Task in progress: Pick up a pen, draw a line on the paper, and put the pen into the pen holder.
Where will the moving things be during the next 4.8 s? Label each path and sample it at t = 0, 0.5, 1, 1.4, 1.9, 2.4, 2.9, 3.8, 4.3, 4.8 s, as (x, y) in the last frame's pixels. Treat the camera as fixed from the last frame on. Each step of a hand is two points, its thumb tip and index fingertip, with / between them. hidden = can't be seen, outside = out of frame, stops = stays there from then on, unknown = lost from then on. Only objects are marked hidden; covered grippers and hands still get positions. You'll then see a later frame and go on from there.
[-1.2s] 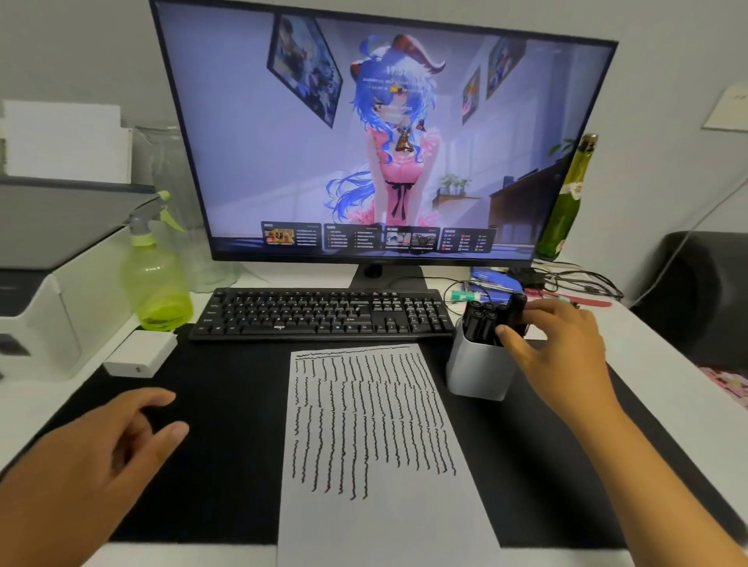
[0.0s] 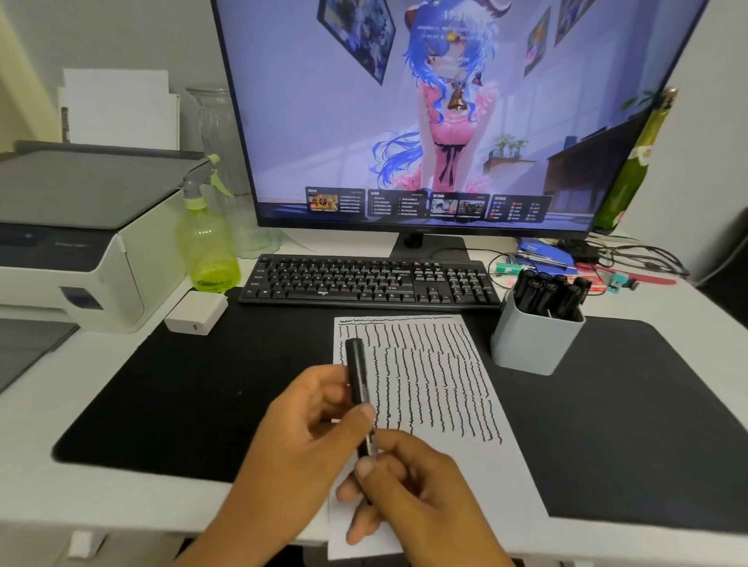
black marker pen: (362, 403) (414, 442) (602, 393) (473, 417) (471, 422) (474, 432) (472, 440) (476, 423) (464, 470) (417, 409)
black marker cap: (355, 360) (348, 430) (264, 384) (315, 398) (318, 412) (318, 413) (317, 415) (371, 422) (395, 470) hidden
left hand: (368, 412)/(367, 375) (374, 442)/(376, 414) (277, 391)/(268, 419) (340, 396)/(329, 384) (342, 413)/(333, 397) (344, 411)/(333, 397) (344, 414)/(334, 398) (398, 433)/(384, 423) (403, 481)/(397, 495) (415, 416)/(410, 374)
right hand: (356, 461)/(344, 447) (432, 431)/(414, 436) (564, 365)/(559, 384) (440, 403)/(440, 422) (442, 408)/(444, 428) (439, 417)/(443, 446) (438, 430)/(452, 460) (459, 403)/(433, 415) (422, 455)/(441, 465) (428, 426)/(412, 402)

